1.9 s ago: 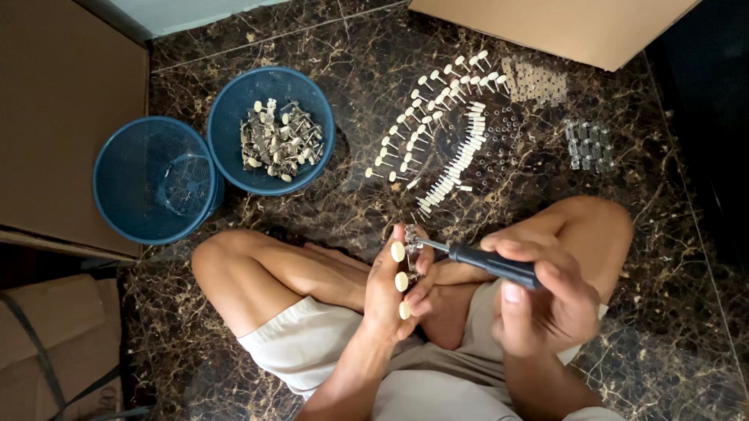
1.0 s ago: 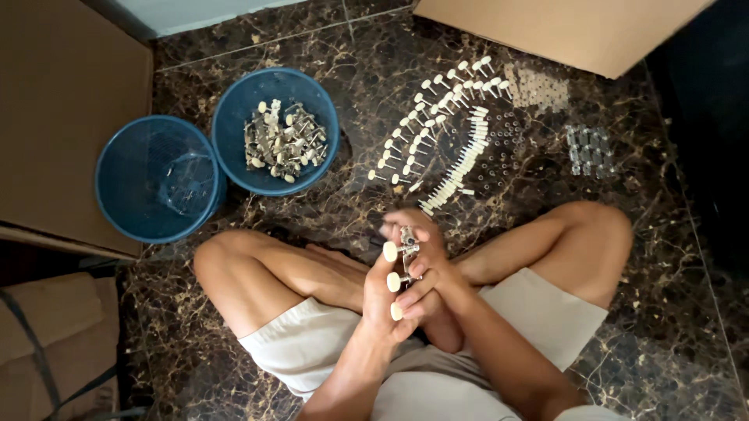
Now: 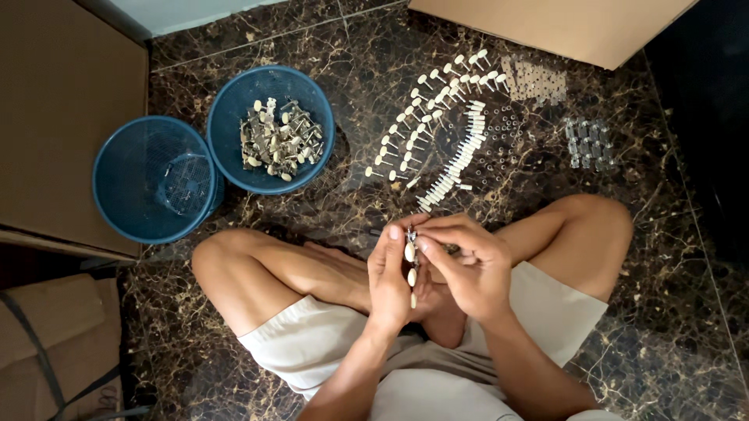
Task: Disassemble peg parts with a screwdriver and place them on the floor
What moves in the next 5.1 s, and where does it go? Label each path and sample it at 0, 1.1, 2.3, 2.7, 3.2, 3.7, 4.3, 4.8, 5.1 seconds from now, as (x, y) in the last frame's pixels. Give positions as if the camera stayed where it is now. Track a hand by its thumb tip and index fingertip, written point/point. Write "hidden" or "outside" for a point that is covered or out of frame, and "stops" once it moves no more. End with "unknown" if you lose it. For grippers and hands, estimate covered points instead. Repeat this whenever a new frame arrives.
dark-handled screwdriver: (397, 222) (397, 222) (397, 222) (397, 222) (397, 222) (407, 208) (420, 191) (426, 222) (394, 255)
metal tuner plate with cream pegs: (412, 263) (392, 255) (425, 262) (388, 255) (381, 252) (386, 249) (378, 247) (393, 239) (393, 236)
left hand: (394, 230)/(421, 216) (369, 223)/(396, 215) (415, 230)/(439, 254) (374, 227)/(401, 233) (366, 225)/(391, 228) (365, 220)/(396, 226) (356, 218)/(384, 218) (371, 209)/(402, 202) (371, 208)/(395, 199)
right hand: (420, 243)/(421, 235) (508, 157)/(514, 155) (412, 212)/(390, 217) (457, 196)/(454, 198) (422, 223)/(427, 211) (399, 244)/(398, 228) (439, 204)/(463, 161) (467, 223)/(519, 189) (464, 233)/(518, 199)

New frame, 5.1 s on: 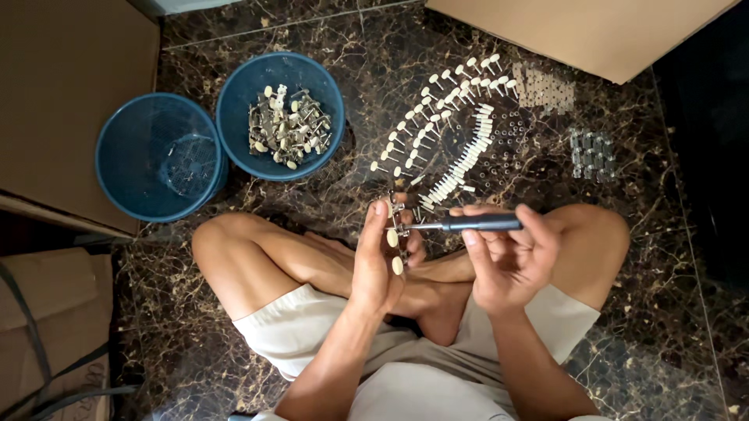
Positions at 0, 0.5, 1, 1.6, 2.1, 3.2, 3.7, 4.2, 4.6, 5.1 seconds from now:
dark-handled screwdriver: (466, 223) (498, 264) (497, 272) (533, 279) (545, 262) (520, 265) (516, 255) (512, 251) (518, 255) (518, 257)
metal tuner plate with cream pegs: (399, 232) (409, 233) (412, 224) (421, 227) (404, 212) (405, 220) stops
left hand: (380, 202)/(404, 195) (396, 202)/(417, 215) (415, 216)/(402, 201) (410, 193)/(436, 212) (386, 187)/(419, 199) (392, 194)/(425, 206) (389, 194)/(424, 205) stops
right hand: (471, 233)/(529, 202) (544, 194)/(521, 231) (537, 181)/(519, 222) (549, 198)/(528, 238) (511, 196)/(519, 182) (486, 233)/(501, 215) (485, 218)/(508, 203) (486, 220)/(510, 201) (495, 217)/(513, 204) (491, 206)/(506, 196)

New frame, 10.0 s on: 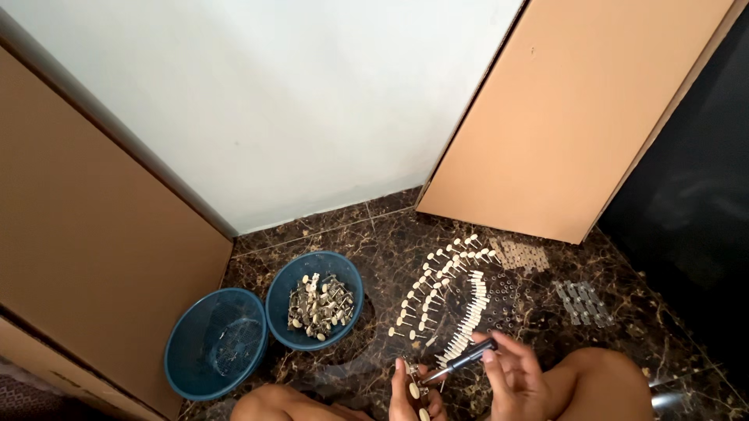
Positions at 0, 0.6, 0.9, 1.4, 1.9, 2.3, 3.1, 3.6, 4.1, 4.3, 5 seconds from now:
dark-handled screwdriver: (462, 359) (460, 364) (459, 366) (460, 362) (462, 362) (465, 355) (496, 348) hidden hidden hidden hidden
metal tuner plate with cream pegs: (419, 386) (418, 386) (418, 387) (418, 388) (419, 388) (419, 375) (423, 366) (411, 365) (410, 368) (406, 372) (419, 374)
left hand: (398, 361)/(427, 372) (398, 360)/(427, 372) (397, 361)/(425, 372) (398, 361)/(425, 373) (398, 361)/(425, 374) (399, 352)/(429, 362) (395, 337)/(429, 350) (375, 342)/(416, 353) (376, 345)/(423, 351) (374, 347)/(415, 354) (414, 369)/(434, 371)
right hand: (485, 354)/(495, 335) (480, 358)/(494, 342) (481, 358)/(490, 343) (482, 359)/(494, 341) (482, 363)/(495, 344) (487, 362)/(496, 337) (519, 359)/(541, 336) (432, 361)/(433, 340) (432, 350)/(430, 342) (455, 362)/(459, 363) (425, 380)/(426, 376)

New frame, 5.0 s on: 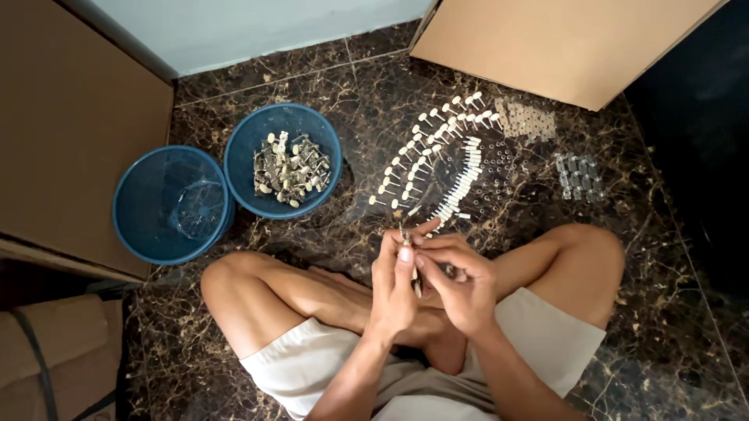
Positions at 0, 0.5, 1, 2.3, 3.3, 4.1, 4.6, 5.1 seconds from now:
dark-handled screwdriver: hidden hidden (415, 277) (415, 277) (415, 277) (465, 236) (455, 247) (464, 267)
metal tuner plate with cream pegs: (408, 251) (407, 251) (386, 251) (386, 254) (378, 257) (372, 256) (382, 255) (390, 257)
cream-knobbed tuning key: hidden hidden hidden (368, 236) (362, 238) (350, 234) (358, 231) (372, 234)
left hand: (404, 247)/(424, 247) (404, 250)/(416, 244) (357, 230)/(397, 235) (351, 233)/(401, 226) (345, 234)/(393, 226) (347, 229)/(383, 219) (356, 225)/(392, 214) (377, 232)/(404, 219)
right hand: (414, 256)/(415, 253) (408, 253)/(412, 253) (487, 202)/(493, 201) (398, 277)/(398, 259) (430, 240)/(434, 235) (483, 231)/(512, 195) (470, 251)/(504, 217) (520, 251)/(491, 258)

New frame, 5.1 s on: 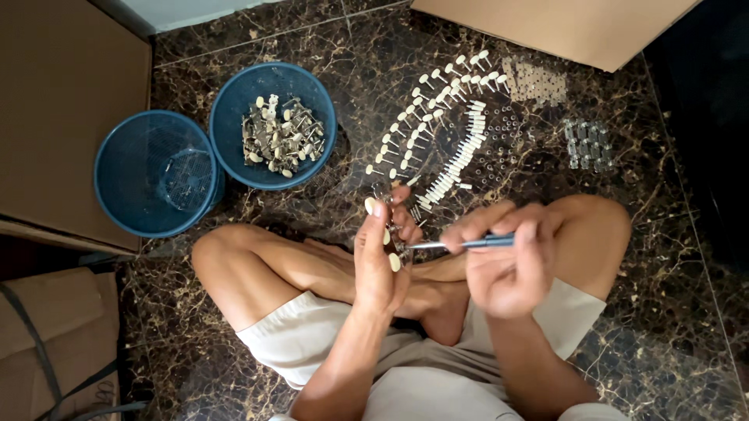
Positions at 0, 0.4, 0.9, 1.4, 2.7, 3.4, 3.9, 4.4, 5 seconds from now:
dark-handled screwdriver: (474, 242) (475, 237) (485, 240) (490, 242) (455, 237) (457, 247) (457, 243) (456, 248) (441, 229)
metal tuner plate with cream pegs: (391, 229) (406, 230) (412, 229) (414, 229) (387, 228) (387, 225) (387, 224) (390, 223) (387, 216)
cream-knobbed tuning key: (372, 205) (388, 206) (396, 201) (400, 195) (359, 152) stops
left hand: (378, 203)/(406, 189) (408, 205)/(420, 191) (411, 197)/(430, 191) (412, 195)/(433, 188) (372, 190)/(400, 183) (375, 192)/(403, 185) (375, 191)/(402, 184) (373, 189)/(404, 180) (374, 181)/(401, 178)
right hand: (533, 224)/(501, 231) (562, 189)/(529, 235) (577, 200)/(542, 244) (584, 208)/(552, 253) (495, 246)/(503, 225) (492, 267)/(518, 241) (503, 254)/(520, 233) (491, 267)/(515, 240) (465, 233)/(486, 213)

